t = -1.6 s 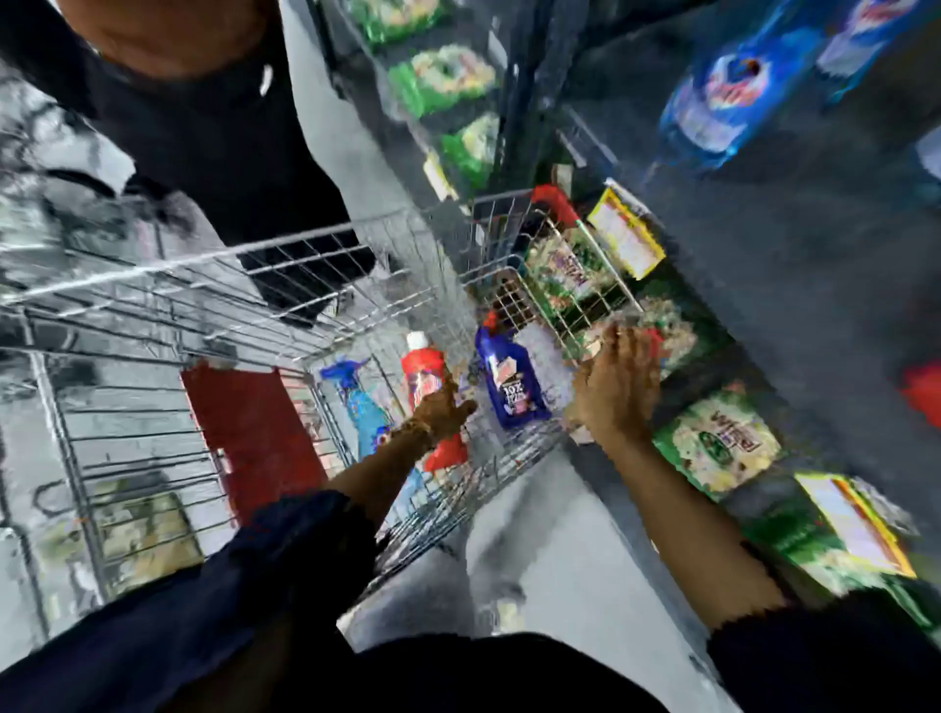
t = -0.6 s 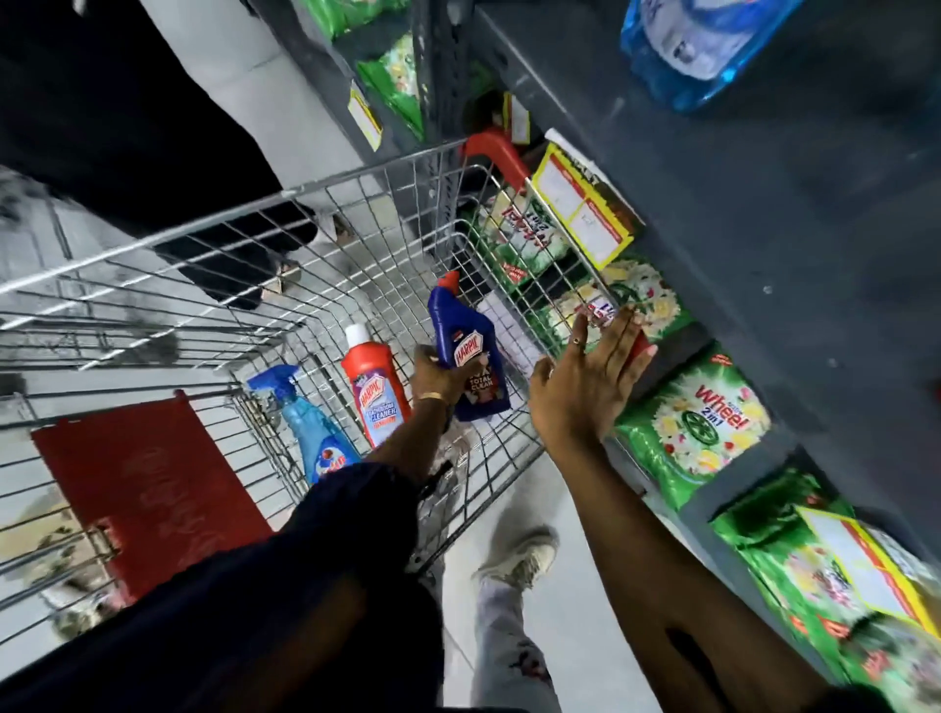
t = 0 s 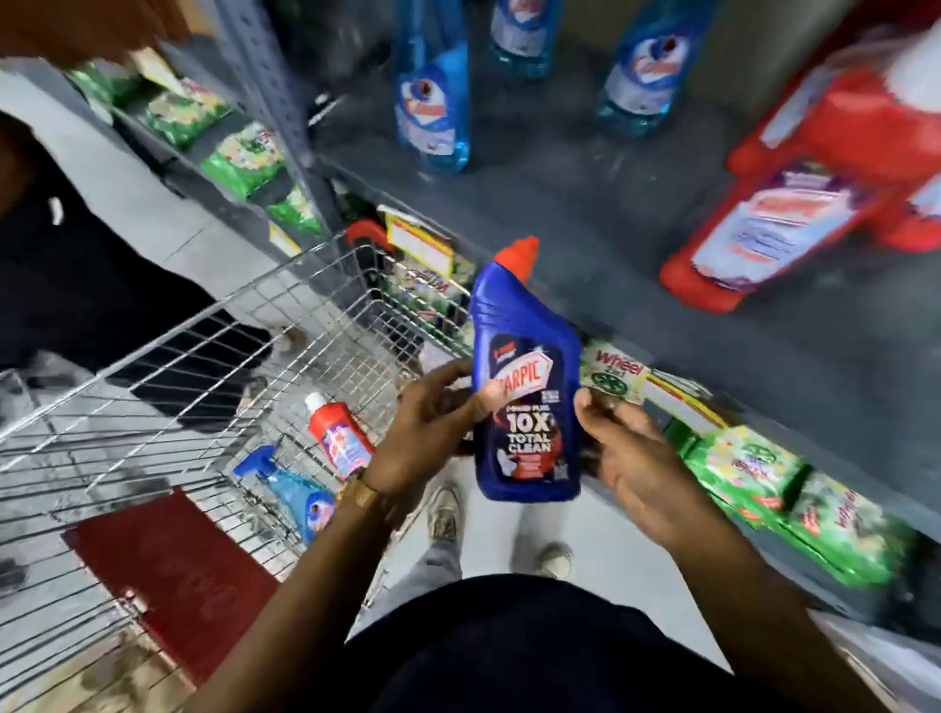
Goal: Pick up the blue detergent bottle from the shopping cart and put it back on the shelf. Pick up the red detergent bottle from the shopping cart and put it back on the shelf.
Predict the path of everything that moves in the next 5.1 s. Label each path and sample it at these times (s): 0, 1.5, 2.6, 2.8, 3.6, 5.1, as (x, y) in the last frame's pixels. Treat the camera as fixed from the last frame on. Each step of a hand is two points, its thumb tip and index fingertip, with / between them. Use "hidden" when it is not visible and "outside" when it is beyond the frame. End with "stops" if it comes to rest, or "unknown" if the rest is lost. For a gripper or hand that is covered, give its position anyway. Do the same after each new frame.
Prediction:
blue Harpic detergent bottle: (525, 387) outside outside stops
red Harpic detergent bottle: (340, 437) (340, 437) (340, 437) (340, 437) (356, 442) (781, 482)
left hand: (500, 393)/(505, 373) outside (578, 427)/(597, 417) (365, 440)/(369, 426) (371, 444)/(352, 458) (715, 456)/(748, 456)
right hand: (577, 398)/(552, 400) outside (594, 448)/(576, 425) (442, 423)/(442, 418) (408, 423)/(402, 408) (807, 483)/(787, 474)

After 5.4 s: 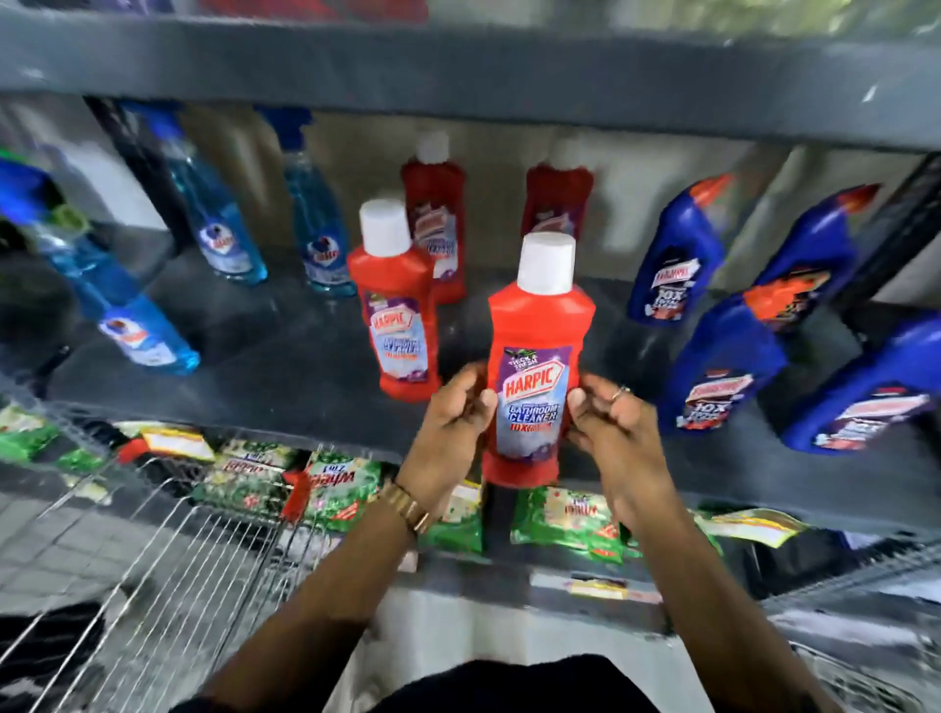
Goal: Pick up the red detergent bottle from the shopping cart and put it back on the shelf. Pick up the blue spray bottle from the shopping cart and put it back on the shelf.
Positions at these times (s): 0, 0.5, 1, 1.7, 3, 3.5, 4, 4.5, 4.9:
red Harpic detergent bottle: (532, 370) (563, 325) stops
blue Colin spray bottle: outside outside outside outside (111, 656) (125, 542) (246, 485) (263, 295) (272, 288)
left hand: (495, 391)/(512, 374) (528, 343)/(543, 329) (488, 412)/(490, 382) outside (135, 684)/(122, 683) (96, 590)/(130, 560) (214, 530)/(239, 503) (220, 331)/(225, 299) (241, 322)/(238, 292)
right hand: (568, 396)/(556, 383) (593, 350)/(590, 325) (594, 392)/(641, 355) (170, 681)/(188, 680) (138, 670)/(149, 641) (184, 542)/(179, 552) (300, 510)/(283, 507) (296, 355)/(311, 333) (302, 337)/(317, 317)

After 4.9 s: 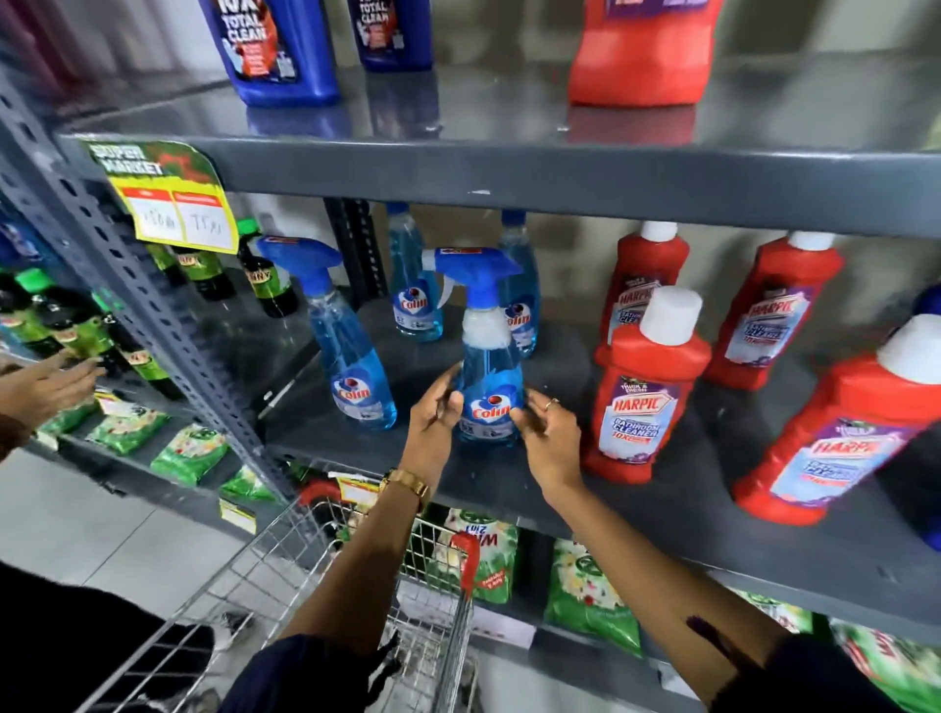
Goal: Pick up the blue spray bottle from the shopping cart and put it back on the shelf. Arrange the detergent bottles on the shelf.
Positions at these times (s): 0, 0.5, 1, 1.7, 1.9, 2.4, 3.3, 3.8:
red Harpic detergent bottle: (848, 429) (848, 429) (848, 429) (848, 429) (837, 434) (828, 428) (821, 424) (813, 419)
red Harpic detergent bottle: (645, 394) (645, 394) (639, 388) (634, 389) (633, 390) (623, 388) stops
left hand: (460, 393)/(462, 364) (531, 436)/(445, 383) (529, 439)/(446, 387) (601, 481)/(498, 416) (687, 472)/(570, 412) (659, 464)/(583, 408) (865, 522)/(738, 429) (850, 516)/(735, 433)
right hand: (511, 410)/(520, 389) (573, 456)/(676, 435) (574, 448)/(637, 434) (749, 506)/(863, 513) (723, 482)/(837, 477) (729, 478)/(812, 479) (923, 519)/outside (929, 521)/outside

